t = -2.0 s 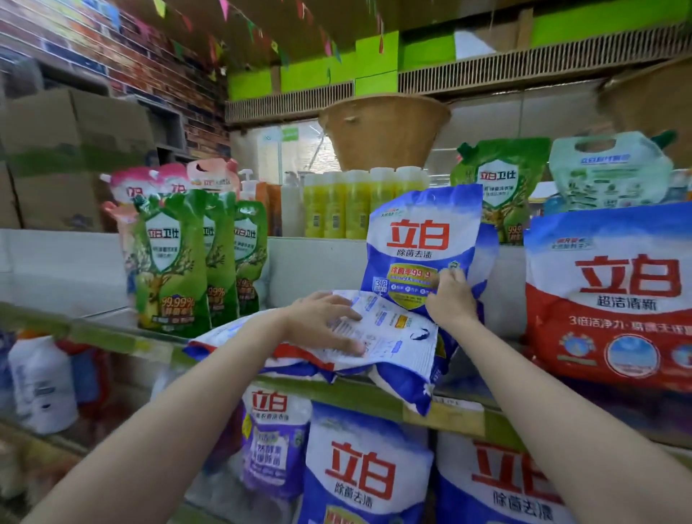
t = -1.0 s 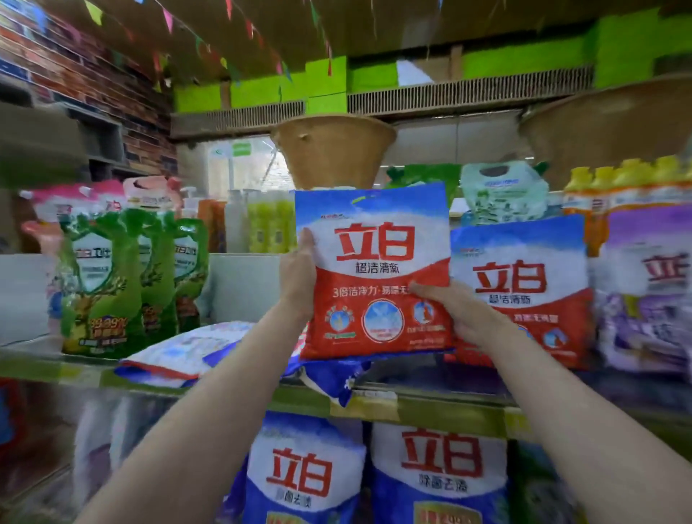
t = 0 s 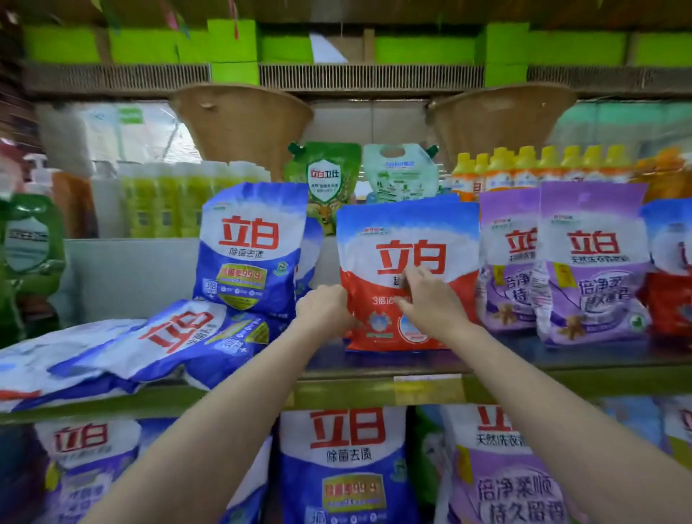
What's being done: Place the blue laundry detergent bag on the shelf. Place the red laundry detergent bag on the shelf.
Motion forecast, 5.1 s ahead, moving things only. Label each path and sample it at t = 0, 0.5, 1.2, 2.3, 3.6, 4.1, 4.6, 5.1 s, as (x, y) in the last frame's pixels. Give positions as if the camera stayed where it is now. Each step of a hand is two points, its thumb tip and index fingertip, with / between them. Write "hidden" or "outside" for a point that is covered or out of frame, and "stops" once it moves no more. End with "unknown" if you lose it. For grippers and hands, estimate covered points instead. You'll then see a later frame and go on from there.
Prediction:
red and white detergent bag: (409, 276) (353, 274) stops
blue and white detergent bag: (195, 340) (188, 345) (190, 322) (254, 286) stops
red and white detergent bag: (59, 354) (59, 354) (59, 354) (59, 354) (85, 317) (90, 265) (316, 256) (448, 287)
left hand: (356, 315)/(340, 306) (163, 329)/(116, 342) (153, 268)/(153, 272) (226, 337)/(226, 313) (22, 302)/(29, 321) outside (289, 287)/(289, 268) (416, 318)/(386, 296)
right hand: (400, 294)/(408, 284) (241, 314)/(247, 310) (233, 303)/(245, 297) (279, 310)/(285, 304) (184, 328)/(202, 332) (127, 295)/(133, 281) (355, 281)/(358, 268) (482, 329)/(493, 322)

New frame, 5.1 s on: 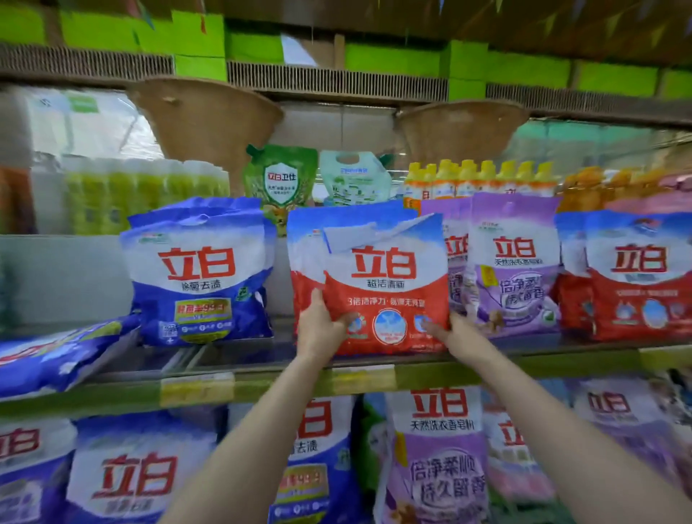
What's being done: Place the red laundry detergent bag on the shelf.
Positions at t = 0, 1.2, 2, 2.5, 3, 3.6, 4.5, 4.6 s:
red and white detergent bag: (386, 286) (353, 288) stops
blue and white detergent bag: (54, 357) outside (1, 297) outside (47, 272) (205, 289) (139, 293) (151, 290)
left hand: (356, 315)/(330, 294) outside outside outside outside (183, 296)/(172, 289) (111, 267)/(104, 267) (119, 269)/(117, 265)
right hand: (416, 324)/(429, 319) (115, 350)/(126, 340) (89, 322)/(114, 331) (55, 282)/(65, 260) (114, 257)/(109, 246) (255, 287)/(272, 277) (196, 259)/(204, 260) (210, 252)/(213, 256)

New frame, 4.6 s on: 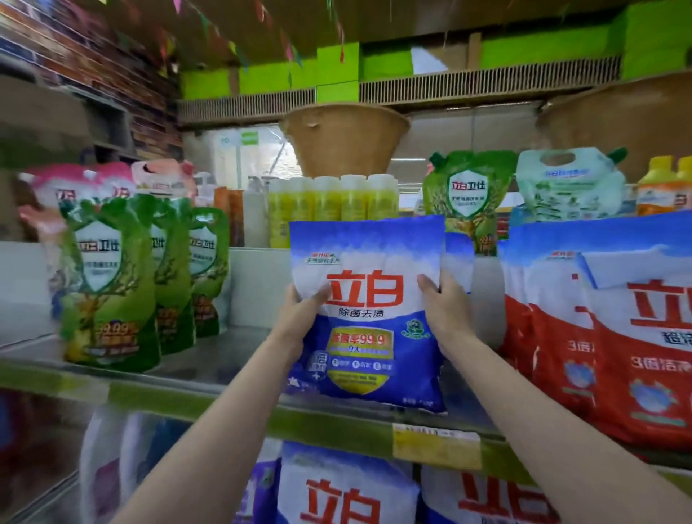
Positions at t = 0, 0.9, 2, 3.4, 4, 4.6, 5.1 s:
blue and white detergent bag: (368, 313) (405, 321) (353, 316) (346, 296) (341, 301) stops
left hand: (335, 287)/(329, 282) (372, 273)/(374, 271) (317, 251)/(305, 245) (312, 370)/(296, 345) (276, 332)/(269, 330) (318, 358)/(305, 324) (547, 403)/(519, 365)
right hand: (421, 273)/(418, 277) (434, 266)/(430, 261) (380, 276)/(372, 282) (372, 378)/(404, 342) (386, 353)/(411, 346) (374, 370)/(379, 354) (621, 380)/(621, 345)

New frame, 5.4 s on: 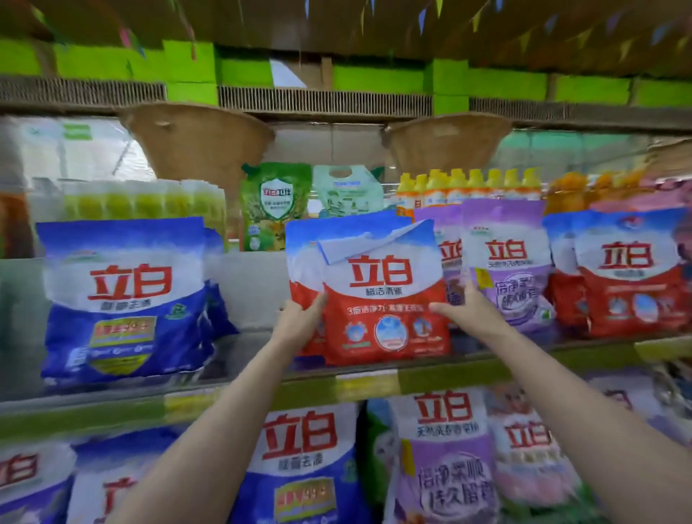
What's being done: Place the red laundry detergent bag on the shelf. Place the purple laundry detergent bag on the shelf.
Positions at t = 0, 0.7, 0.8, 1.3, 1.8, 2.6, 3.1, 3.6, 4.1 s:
red and white detergent bag: (384, 294) (355, 297) (354, 298) (353, 302) (353, 303) (323, 304) (321, 296) (320, 293) (320, 290)
left hand: (328, 291)/(302, 315) (337, 296)/(333, 299) (333, 296)/(329, 299) (314, 260)/(290, 256) (318, 248)/(318, 239) (287, 243)/(259, 234) (307, 321)/(267, 289) (305, 362)/(270, 294) (297, 354)/(264, 297)
right hand: (420, 306)/(450, 289) (377, 300)/(372, 303) (374, 300)/(370, 304) (379, 258)/(391, 239) (374, 241)/(368, 237) (343, 243)/(346, 235) (349, 324)/(355, 311) (355, 363)/(356, 327) (347, 353)/(377, 327)

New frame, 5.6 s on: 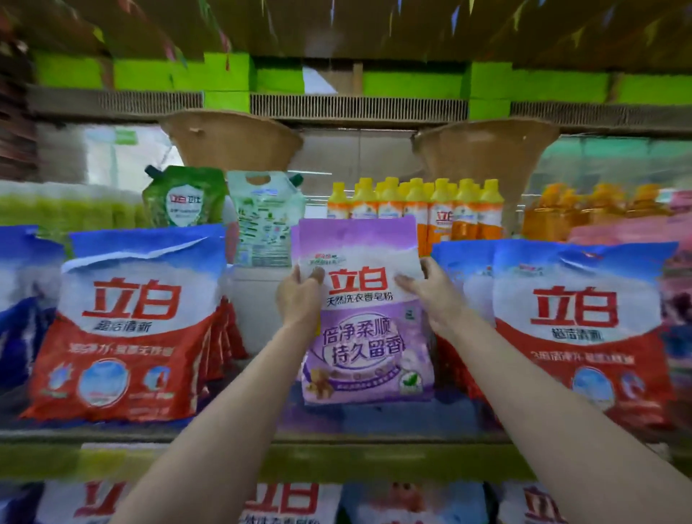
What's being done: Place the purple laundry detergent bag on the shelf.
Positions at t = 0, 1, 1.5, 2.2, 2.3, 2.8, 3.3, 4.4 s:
purple detergent bag: (362, 310) (342, 320) (341, 315) (324, 315) (324, 315) (315, 312) stops
red and white detergent bag: (578, 330) (578, 330) (578, 330) (578, 330) (578, 330) (578, 330) (562, 329) (529, 329)
left hand: (324, 264)/(314, 271) (322, 260)/(326, 263) (305, 250)/(300, 238) (296, 265)/(272, 266) (292, 269)/(261, 259) (417, 321)/(421, 306) (539, 353)/(469, 337) (502, 349)/(497, 355)
right hand: (394, 280)/(400, 270) (360, 266)/(376, 257) (370, 234)/(367, 229) (338, 279)/(356, 273) (338, 285)/(355, 281) (454, 313)/(457, 317) (634, 369)/(661, 347) (599, 401)/(587, 365)

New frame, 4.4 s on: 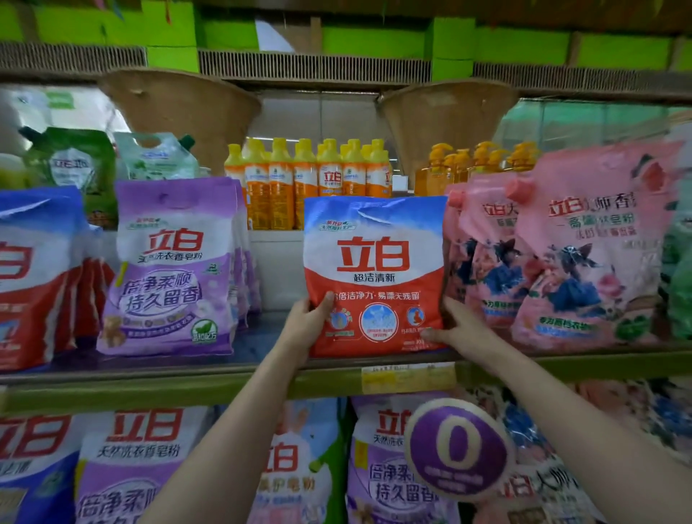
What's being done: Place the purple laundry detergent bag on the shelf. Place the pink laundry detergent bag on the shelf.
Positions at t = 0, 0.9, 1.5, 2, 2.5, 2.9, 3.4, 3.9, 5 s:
red and white detergent bag: (374, 276) (376, 276) (359, 275) stops
pink detergent bag: (592, 246) (592, 246) (595, 250) (592, 248) (571, 248) (578, 250) stops
green panda detergent bag: (681, 270) (681, 270) (681, 270) (681, 270) (681, 270) (681, 270) outside (683, 254) outside
left hand: (337, 292)/(338, 298) (313, 287)/(299, 276) (541, 265)/(521, 276) (539, 252)/(554, 255) (502, 261)/(522, 257) (586, 253)/(578, 245) outside outside/(688, 259) outside
right hand: (413, 331)/(420, 304) (425, 290)/(425, 280) (633, 293)/(623, 299) (639, 259)/(639, 263) (619, 257)/(614, 241) (654, 295)/(635, 285) outside outside outside

